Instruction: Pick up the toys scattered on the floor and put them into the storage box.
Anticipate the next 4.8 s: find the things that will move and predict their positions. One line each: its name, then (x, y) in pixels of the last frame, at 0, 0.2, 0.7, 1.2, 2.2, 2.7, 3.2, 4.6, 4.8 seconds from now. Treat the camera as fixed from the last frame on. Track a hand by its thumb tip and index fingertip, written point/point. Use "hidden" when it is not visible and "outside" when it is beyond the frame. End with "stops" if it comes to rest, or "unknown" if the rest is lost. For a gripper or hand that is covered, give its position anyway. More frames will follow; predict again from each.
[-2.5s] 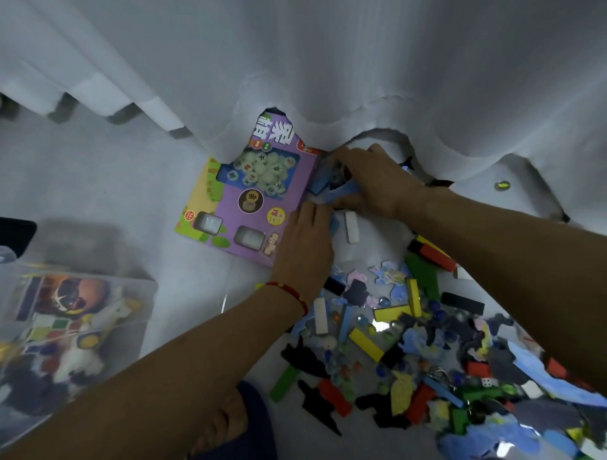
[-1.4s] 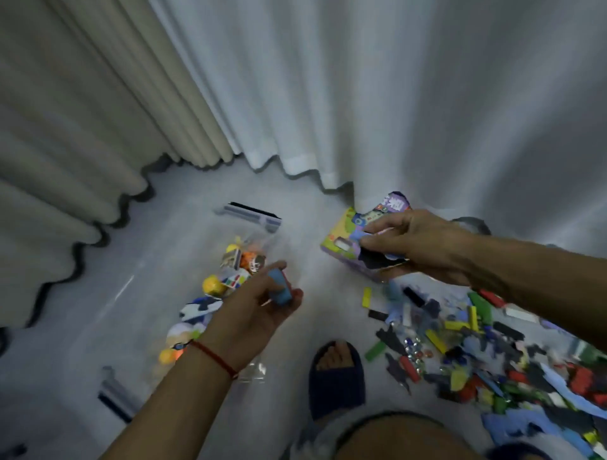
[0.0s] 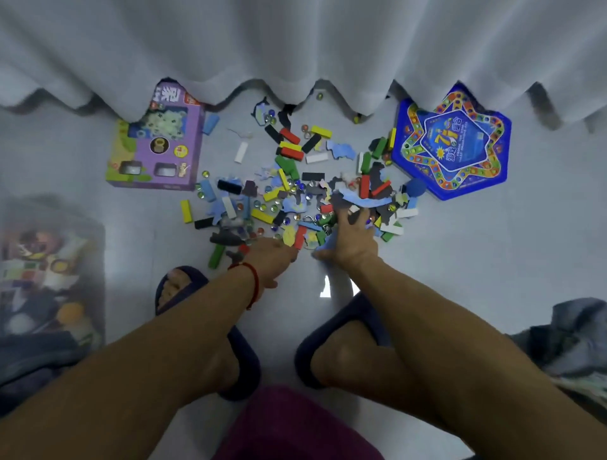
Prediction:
large blue puzzle piece: (328, 243) (326, 244) (333, 233) (303, 234) (284, 208) (37, 159) hidden hidden hidden
handful of red blocks and puzzle pieces: (367, 192) (367, 192) (367, 192) (367, 192) (362, 169) (223, 142) hidden hidden hidden
bunch of dark puzzle pieces: (271, 113) (271, 113) (271, 113) (271, 113) (271, 113) (271, 113) (271, 113) (288, 103) (288, 104)
left hand: (292, 256)/(294, 258) (294, 246)/(297, 251) (321, 217)/(325, 221) (306, 208)/(322, 207) (274, 200)/(279, 190) (19, 147)/(23, 134) outside (295, 110)/(283, 92) (295, 114)/(284, 97)
right hand: (314, 256)/(339, 216) (320, 244)/(335, 223) (324, 232)/(337, 225) (315, 206)/(317, 200) (356, 182)/(367, 167) (218, 166)/(228, 152) outside (350, 113)/(365, 100) (357, 116)/(367, 112)

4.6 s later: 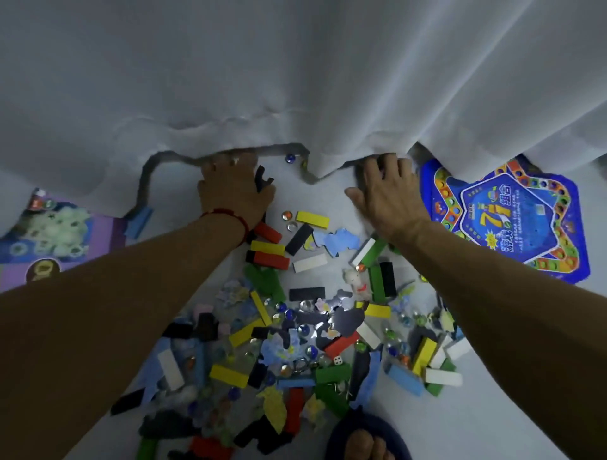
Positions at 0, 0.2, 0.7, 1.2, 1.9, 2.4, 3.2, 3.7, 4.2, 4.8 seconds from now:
bunch of dark puzzle pieces: (258, 180) (259, 181) (255, 187) (255, 187) (215, 209) (222, 222) hidden hidden hidden hidden
handful of yellow blocks and dark pieces: hidden hidden hidden (367, 192) (293, 247) (307, 248) hidden hidden outside outside
left hand: (270, 188)/(250, 162) (270, 193)/(252, 169) (266, 197)/(238, 183) (274, 198)/(249, 198) (224, 210)/(214, 196) (228, 227)/(210, 216) unknown
right hand: (352, 186)/(370, 165) (361, 189)/(375, 182) (353, 191)/(372, 183) (362, 189)/(365, 189) (289, 258)/(305, 207) (301, 242)/(301, 232) unknown

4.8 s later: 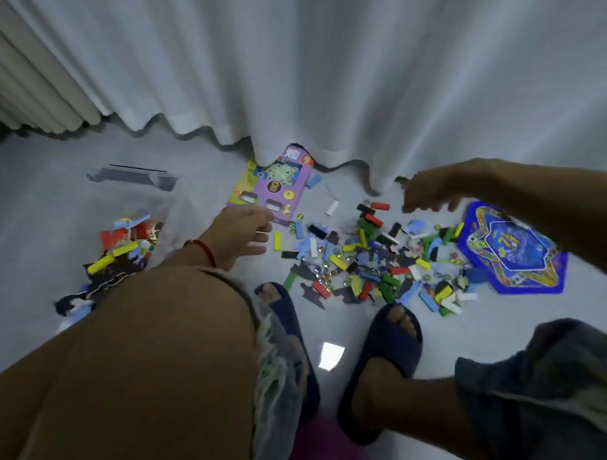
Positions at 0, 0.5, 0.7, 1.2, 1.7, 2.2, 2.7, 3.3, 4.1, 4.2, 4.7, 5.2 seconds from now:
handful of blue and black blocks: hidden (320, 230) (318, 226) (338, 228) (339, 228) (329, 216) (92, 270) hidden hidden hidden hidden hidden
handful of green block and dark pieces: hidden (394, 245) (388, 244) (386, 238) (397, 233) (398, 231) (185, 199) hidden hidden hidden hidden hidden
left hand: (270, 221)/(276, 220) (323, 263)/(319, 239) (327, 249)/(325, 222) (338, 241)/(338, 225) (335, 231)/(336, 219) (335, 212)/(333, 209) (80, 255)/(93, 259) (188, 237)/(194, 237) (331, 285)/(325, 269) (334, 286)/(328, 271) (303, 280)/(307, 276) (309, 267)/(325, 270)
right hand: (403, 209)/(415, 210) (394, 294)/(395, 250) (380, 285)/(386, 233) (375, 249)/(382, 230) (388, 232)/(392, 228) (400, 225)/(400, 222) (170, 183)/(163, 183) (314, 169)/(314, 187) (365, 300)/(361, 277) (351, 298)/(348, 275) (340, 288)/(334, 279) (315, 279)/(317, 274)

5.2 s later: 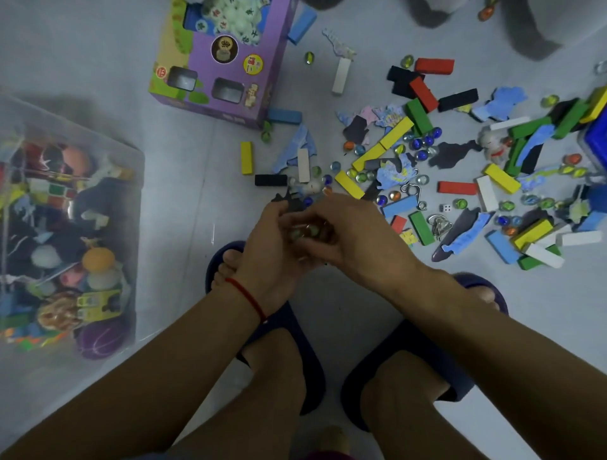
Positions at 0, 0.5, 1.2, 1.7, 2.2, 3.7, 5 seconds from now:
handful of glass marbles: (305, 232) (276, 241) (270, 243) (271, 237) (264, 220) (222, 213) hidden
left hand: (294, 209)/(320, 214) (278, 216)/(298, 223) (273, 217)/(286, 222) (272, 208)/(288, 212) (267, 193)/(276, 202) (218, 188)/(238, 182) (269, 255)/(268, 236)
right hand: (300, 236)/(305, 223) (334, 222)/(315, 200) (310, 215)/(306, 197) (300, 218)/(298, 204) (336, 167)/(335, 160) (268, 167)/(281, 171) (336, 241)/(339, 206)

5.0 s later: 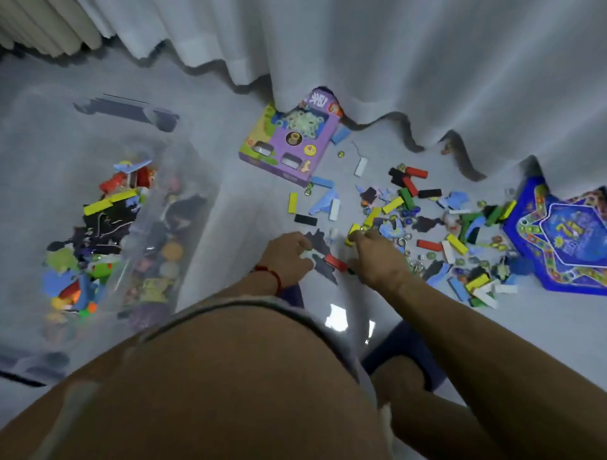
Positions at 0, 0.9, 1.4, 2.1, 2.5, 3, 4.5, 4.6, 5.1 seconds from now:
pointed black puzzle piece: (324, 268) (322, 260) (319, 260) (331, 263) (267, 224) hidden hidden hidden hidden
handful of red block and small toy pieces: (337, 263) (354, 240) (335, 261) (364, 269) (350, 240) (81, 213) hidden hidden hidden
yellow block: (293, 203) (293, 203) (293, 203) (293, 203) (293, 203) hidden (300, 218) (299, 219) (288, 203)
black block: (305, 220) (305, 220) (305, 220) (305, 220) (305, 220) hidden (304, 223) (303, 223) (294, 203)
blue puzzle pieces with white block: (328, 204) (328, 204) (328, 204) (328, 204) (328, 204) hidden (328, 207) (325, 209) (335, 172)
left hand: (308, 261)/(307, 250) (323, 271)/(325, 227) (322, 271)/(314, 247) (325, 278)/(315, 267) (284, 243)/(254, 243) outside (306, 226)/(302, 212) (306, 225)/(298, 204) (300, 202)/(295, 195)
right hand: (352, 261)/(355, 240) (343, 237)/(353, 233) (340, 265)/(345, 261) (356, 276)/(376, 263) (333, 250)/(341, 264) outside/(31, 202) (329, 218)/(336, 199) (327, 214)/(334, 202) (335, 182)/(330, 169)

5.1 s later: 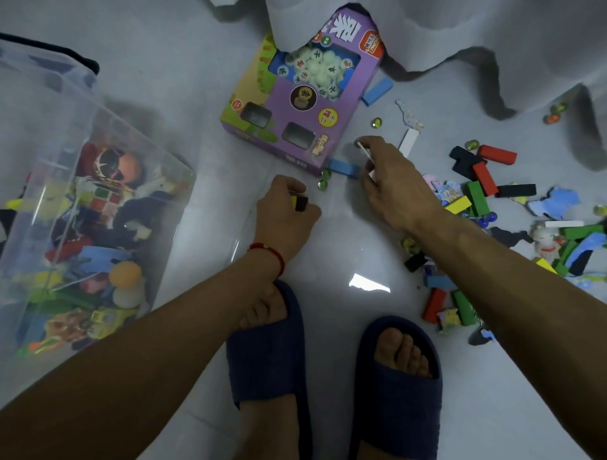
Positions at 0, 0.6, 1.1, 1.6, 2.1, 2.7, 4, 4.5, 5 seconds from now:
yellow block: (293, 202) (308, 246) (291, 249) (298, 249) (266, 235) hidden hidden hidden hidden
black block: (302, 203) (297, 236) (279, 238) (287, 237) (243, 224) outside hidden hidden hidden
blue puzzle pieces with white block: (366, 157) (291, 221) (274, 223) (283, 220) (237, 196) hidden hidden hidden hidden
blue block: (342, 167) (337, 168) (328, 171) (345, 156) (369, 136) hidden hidden hidden hidden
blue block: (377, 91) (377, 91) (377, 91) (377, 91) (377, 91) (377, 91) (397, 68) hidden hidden
left hand: (310, 203)/(303, 191) (289, 195)/(310, 200) (274, 195)/(295, 204) (283, 191)/(305, 201) (208, 138)/(256, 161) outside (386, 105)/(405, 81) (483, 72)/(485, 56) (514, 76)/(510, 74)
right hand: (365, 175)/(359, 152) (326, 176)/(336, 164) (321, 173)/(335, 158) (373, 118)/(377, 113) (346, 106)/(336, 118) outside (599, 81)/(586, 62) (545, 92)/(565, 90) (526, 93)/(543, 85)

